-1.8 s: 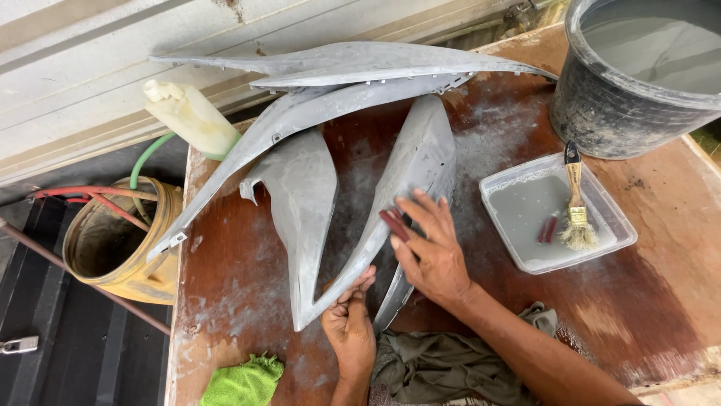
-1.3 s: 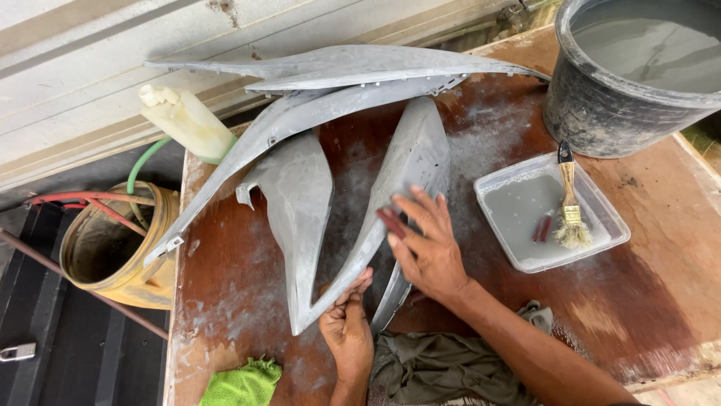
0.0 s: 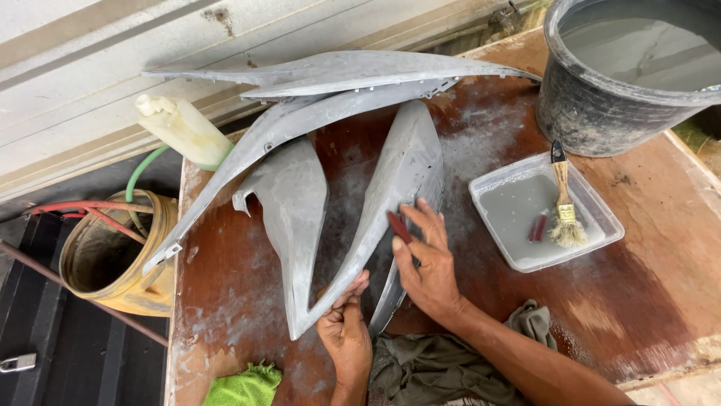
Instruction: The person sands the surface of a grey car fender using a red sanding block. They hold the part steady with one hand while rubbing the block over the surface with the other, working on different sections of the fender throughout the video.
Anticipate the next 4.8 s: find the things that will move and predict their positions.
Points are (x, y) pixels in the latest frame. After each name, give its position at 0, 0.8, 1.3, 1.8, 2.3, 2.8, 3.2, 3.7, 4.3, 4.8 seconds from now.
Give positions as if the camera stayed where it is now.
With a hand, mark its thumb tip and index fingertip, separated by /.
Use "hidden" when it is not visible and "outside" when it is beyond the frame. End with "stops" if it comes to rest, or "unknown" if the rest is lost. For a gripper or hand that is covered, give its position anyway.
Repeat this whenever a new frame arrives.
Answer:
red sanding block: (399, 228) (375, 263) (352, 293) (346, 305) (356, 292) (354, 298) (354, 307) (365, 293) (335, 348) (326, 333)
grey V-shaped fender panel: (300, 222) (300, 223) (303, 226) (296, 239) (299, 240) (300, 242) (299, 243) (293, 247) (314, 235) (306, 241)
left hand: (357, 301)/(356, 276) (359, 304)/(356, 276) (353, 314)/(351, 292) (296, 342)/(351, 296) (278, 338)/(344, 282) (288, 325)/(333, 276) (289, 325)/(328, 280) (286, 326)/(323, 284) (306, 319)/(352, 288) (300, 324)/(364, 300)
right hand: (394, 244)/(388, 244) (378, 274)/(373, 278) (360, 300)/(343, 287) (351, 314)/(340, 307) (361, 296)/(350, 295) (361, 300)/(348, 296) (355, 312)/(347, 304) (366, 300)/(359, 297) (338, 357)/(339, 349) (327, 337)/(316, 328)

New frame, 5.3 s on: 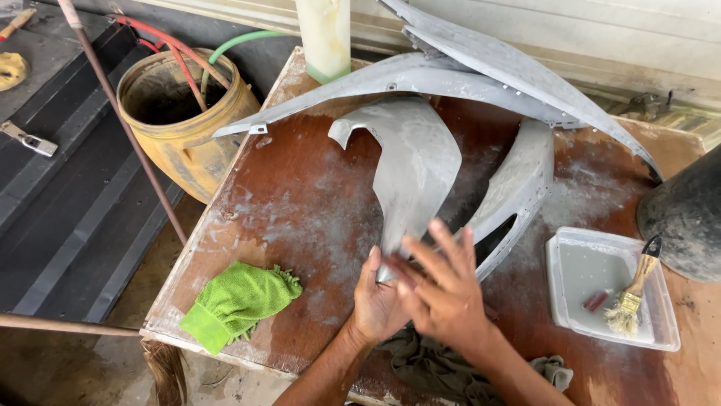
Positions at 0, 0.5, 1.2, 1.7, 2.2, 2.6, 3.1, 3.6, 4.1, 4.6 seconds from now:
red sanding block: (400, 271) (389, 291) (399, 287) (441, 270) (425, 274) (408, 285) (421, 278) (434, 245) (423, 256) (427, 257)
left hand: (369, 251)/(434, 262) (370, 250)/(431, 249) (371, 248)/(429, 245) (372, 250)/(426, 234) (370, 248)/(425, 231) (369, 248)/(432, 245) (369, 251)/(437, 246) (371, 252)/(424, 231) stops
right hand: (401, 275)/(390, 261) (395, 294)/(385, 283) (404, 293)/(399, 283) (442, 275)/(435, 256) (427, 284)/(419, 272) (409, 293)/(403, 280) (424, 285)/(417, 273) (441, 256)/(450, 269) (433, 272)/(424, 256) (434, 272)/(435, 270)

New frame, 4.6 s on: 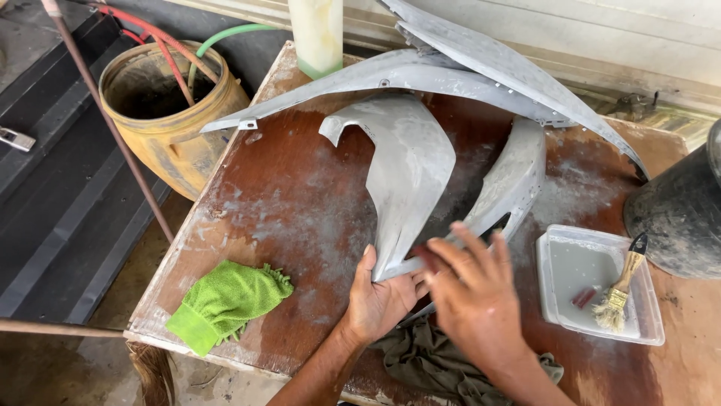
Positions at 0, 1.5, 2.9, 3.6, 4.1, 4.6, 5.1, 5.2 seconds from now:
red sanding block: (425, 256) (392, 285) (472, 243) (474, 247) (497, 229) (505, 222) (487, 226) (454, 254)
grey V-shaped fender panel: (411, 185) (410, 185) (419, 180) (427, 172) (433, 171) (430, 172) (427, 171) (424, 172)
left hand: (369, 248)/(423, 230) (365, 251)/(414, 264) (376, 246)/(442, 241) (376, 242)/(443, 237) (382, 241)/(449, 239) (381, 242)/(447, 240) (377, 241)/(444, 237) (376, 241)/(443, 232)
right hand: (431, 270)/(432, 269) (396, 286)/(390, 276) (465, 255)/(462, 244) (472, 256)/(469, 235) (489, 244)/(490, 226) (494, 236)/(493, 221) (483, 239)/(477, 231) (452, 269)/(449, 245)

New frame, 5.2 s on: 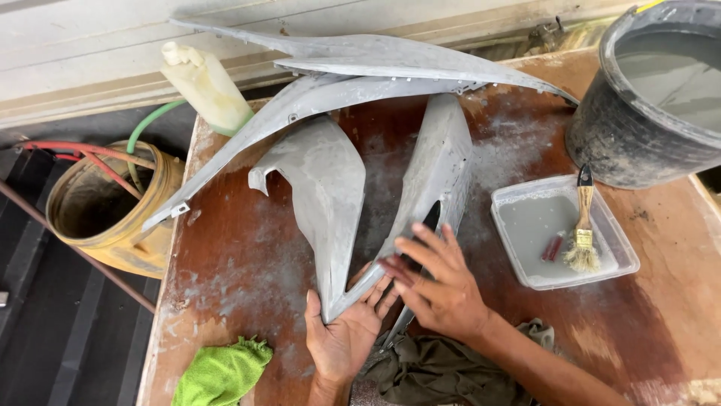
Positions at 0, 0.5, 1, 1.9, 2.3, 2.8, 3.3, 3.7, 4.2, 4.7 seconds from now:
red sanding block: (398, 271) (399, 271) (405, 252) (409, 201) (403, 197) (394, 226) (375, 262) (368, 266) (365, 280) (384, 257)
grey V-shaped fender panel: (331, 209) (323, 217) (320, 221) (317, 217) (318, 211) (319, 210) (317, 209) (321, 208) (322, 207) (318, 211)
left hand: (310, 293)/(370, 260) (306, 302)/(367, 268) (303, 302)/(365, 274) (303, 297)/(365, 267) (304, 294)/(364, 264) (304, 293)/(365, 264) (302, 294)/(361, 267) (304, 293)/(352, 255) (307, 294)/(350, 256) (302, 294)/(365, 263)
right hand: (404, 284)/(388, 266) (403, 278)/(390, 269) (405, 258)/(394, 247) (413, 213)/(405, 204) (410, 207)/(409, 213) (400, 234)/(399, 235) (381, 273)/(369, 264) (387, 274)/(359, 265) (392, 288)/(358, 278) (396, 273)/(407, 278)

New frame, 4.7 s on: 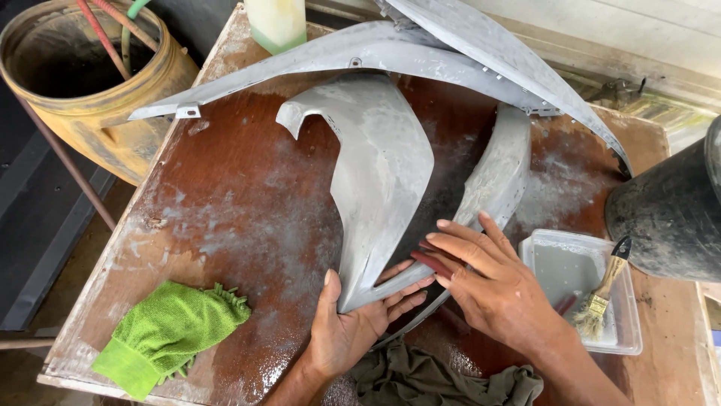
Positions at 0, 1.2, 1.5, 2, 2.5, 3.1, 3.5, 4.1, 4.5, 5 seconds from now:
red sanding block: (433, 262) (470, 218) (477, 224) (487, 223) (487, 231) (419, 286) (406, 295) (454, 262) (455, 261) (483, 233)
right hand: (441, 284)/(452, 293) (472, 228)/(461, 226) (480, 232)/(467, 219) (480, 235)/(475, 216) (477, 242)/(474, 224) (415, 296)/(413, 281) (402, 307)/(398, 292) (448, 269)/(440, 264) (450, 267)/(445, 255) (471, 246)/(471, 227)

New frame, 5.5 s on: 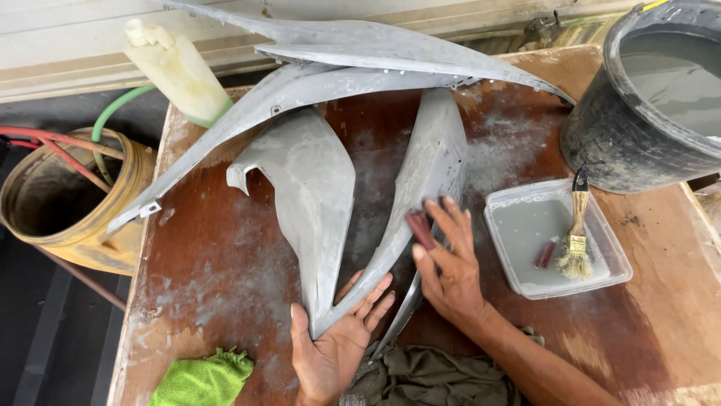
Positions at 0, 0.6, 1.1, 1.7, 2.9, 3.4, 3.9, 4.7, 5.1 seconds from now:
red sanding block: (420, 230) (398, 270) (403, 264) (425, 229) (361, 314) (358, 329) (357, 322) (348, 328) (356, 320)
right hand: (417, 246)/(410, 227) (397, 286)/(388, 265) (406, 276)/(395, 260) (426, 240)/(418, 234) (368, 321)/(355, 307) (366, 334)/(351, 314) (364, 330)/(351, 308) (367, 316)/(356, 300) (371, 306)/(365, 293)

